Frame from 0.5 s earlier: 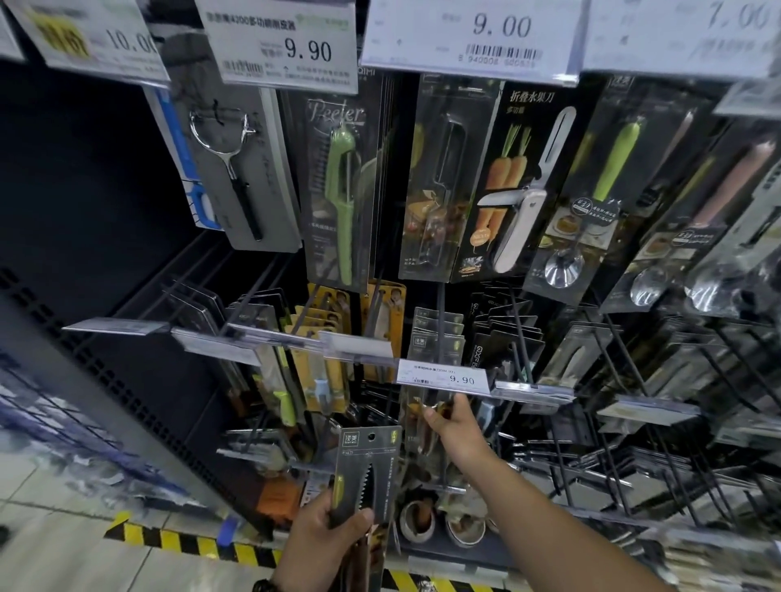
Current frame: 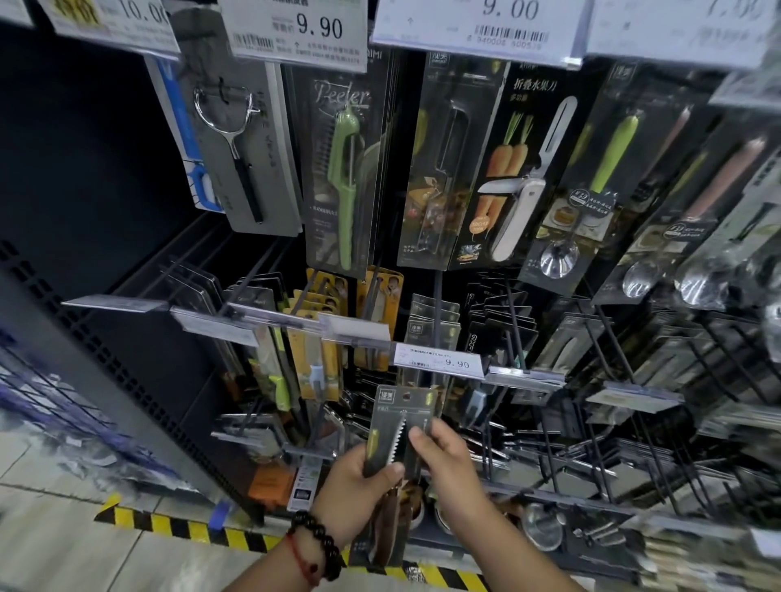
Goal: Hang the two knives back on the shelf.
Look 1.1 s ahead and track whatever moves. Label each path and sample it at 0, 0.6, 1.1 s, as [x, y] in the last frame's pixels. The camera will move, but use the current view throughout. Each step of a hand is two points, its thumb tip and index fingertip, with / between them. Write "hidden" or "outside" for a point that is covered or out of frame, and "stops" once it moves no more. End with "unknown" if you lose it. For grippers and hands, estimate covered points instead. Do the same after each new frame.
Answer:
knife in gray card packaging: [394, 471] [418, 428] [421, 398]
left hand: [401, 462]/[406, 448] [360, 354]/[357, 301] [358, 353]/[357, 305]
right hand: [411, 431]/[397, 430] [438, 380]/[437, 401] [439, 361]/[435, 360]

